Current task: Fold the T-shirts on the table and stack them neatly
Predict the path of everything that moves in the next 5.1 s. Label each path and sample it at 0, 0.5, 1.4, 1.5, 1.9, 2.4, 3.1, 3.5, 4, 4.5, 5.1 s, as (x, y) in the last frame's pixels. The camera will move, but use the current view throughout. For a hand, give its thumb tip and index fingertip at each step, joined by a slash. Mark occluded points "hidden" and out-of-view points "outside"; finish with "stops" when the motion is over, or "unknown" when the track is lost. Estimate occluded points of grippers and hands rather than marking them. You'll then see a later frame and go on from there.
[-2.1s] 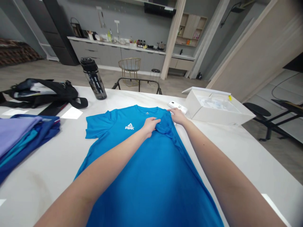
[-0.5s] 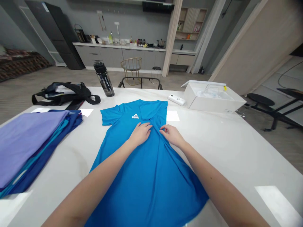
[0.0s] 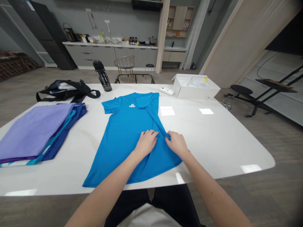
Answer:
bright blue T-shirt: (134, 131) (133, 134) (136, 134) (135, 134) (135, 134) (135, 133) (134, 133) (134, 133) (133, 133) (136, 130) (139, 126)
left hand: (156, 138)/(159, 133) (171, 156)/(175, 148) (153, 161)/(157, 159) (150, 165)/(154, 163) (151, 162)/(153, 160) (149, 166)/(146, 167) (147, 170)/(149, 169) (146, 169)/(146, 168) (141, 175)/(142, 173) (139, 139)/(141, 139) (139, 97)/(137, 96)
right hand: (167, 137)/(166, 135) (178, 153)/(178, 153) (179, 167)/(171, 162) (178, 168)/(170, 162) (176, 169)/(173, 165) (173, 172)/(167, 167) (174, 177)/(170, 175) (171, 174)/(169, 172) (172, 178)/(166, 173) (162, 139)/(161, 140) (158, 97)/(158, 95)

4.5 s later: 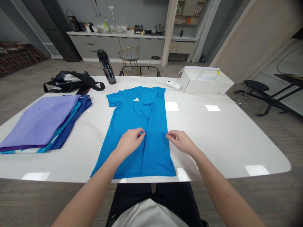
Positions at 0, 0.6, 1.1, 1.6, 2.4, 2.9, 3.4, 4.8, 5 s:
left hand: (144, 134)/(145, 134) (144, 90)/(142, 89) (143, 92)/(141, 92) unknown
right hand: (167, 135)/(166, 137) (164, 91)/(164, 89) (162, 89)/(162, 89) (158, 85)/(159, 86) (158, 95)/(158, 94) (158, 91)/(158, 90) (160, 88)/(160, 88) (157, 132)/(154, 128) (155, 143)/(154, 138)

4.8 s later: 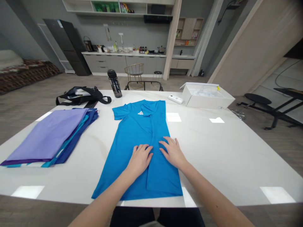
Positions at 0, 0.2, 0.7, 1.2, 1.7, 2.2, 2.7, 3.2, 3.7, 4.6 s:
bright blue T-shirt: (142, 139) (141, 141) (140, 144) (140, 142) (141, 142) (140, 138) (140, 135) (139, 134) (148, 125) (153, 131)
left hand: (152, 153)/(154, 147) (153, 165)/(155, 157) (156, 176)/(156, 173) (150, 187)/(150, 185) (150, 194)/(153, 196) (131, 131)/(133, 132) (123, 108)/(123, 106) (118, 106)/(116, 108) (154, 90)/(154, 94) (145, 97)/(144, 96)
right hand: (161, 148)/(158, 142) (160, 159)/(158, 154) (161, 190)/(160, 177) (176, 191)/(170, 187) (176, 194)/(174, 189) (149, 131)/(148, 133) (134, 107)/(134, 106) (132, 103)/(132, 103) unknown

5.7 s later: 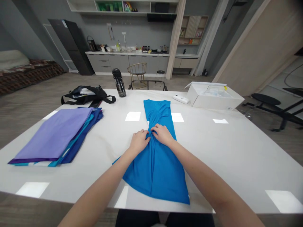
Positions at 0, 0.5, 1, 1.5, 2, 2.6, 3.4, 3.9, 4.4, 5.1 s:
left hand: (149, 136)/(149, 133) (138, 151)/(139, 145) (141, 167)/(142, 163) (147, 186)/(156, 174) (151, 181)/(154, 180) (140, 187)/(149, 179) (140, 204)/(149, 200) (152, 184)/(157, 177) (146, 191)/(156, 187) (142, 199)/(146, 199)
right hand: (153, 132)/(151, 131) (147, 142)/(146, 141) (148, 155)/(145, 153) (159, 170)/(154, 166) (163, 178)/(158, 172) (173, 180)/(169, 179) (176, 198)/(172, 198) (169, 190)/(166, 188) (181, 197)/(177, 196) (194, 200)/(189, 201)

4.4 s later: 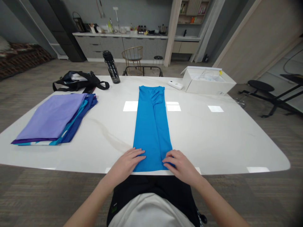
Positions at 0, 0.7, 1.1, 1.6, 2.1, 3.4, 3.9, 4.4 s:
bright blue T-shirt: (152, 122) (153, 122) (152, 122) (152, 114) (153, 100) (153, 101) (152, 101) (152, 98)
left hand: (138, 161)/(146, 157) (134, 165)/(138, 166) (132, 163)/(136, 163) (134, 125)/(138, 124) (143, 79)/(143, 80) (144, 85)/(145, 82) (152, 93)/(152, 90) (151, 104)/(151, 100)
right hand: (167, 163)/(163, 163) (177, 165)/(173, 166) (177, 163)/(174, 164) (175, 128)/(172, 128) (166, 83)/(167, 84) (161, 84)/(162, 84) (153, 91)/(154, 89) (156, 101)/(157, 98)

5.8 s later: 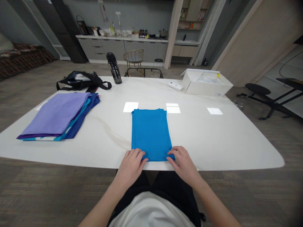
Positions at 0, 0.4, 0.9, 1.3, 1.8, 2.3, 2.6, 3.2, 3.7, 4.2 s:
left hand: (144, 158)/(146, 156) (148, 119)/(147, 114) (149, 115)/(148, 110) (148, 118)/(145, 111) (147, 135)/(148, 126) (147, 145)/(147, 132) (150, 154)/(154, 142) (134, 142)/(137, 137) (138, 113)/(133, 110) (140, 124)/(139, 119)
right hand: (168, 157)/(166, 156) (151, 119)/(150, 114) (151, 114)/(153, 109) (157, 117)/(161, 111) (157, 129)/(159, 121) (160, 146)/(160, 133) (156, 160)/(153, 144) (170, 137)/(170, 135) (161, 114)/(165, 115) (160, 122)/(165, 126)

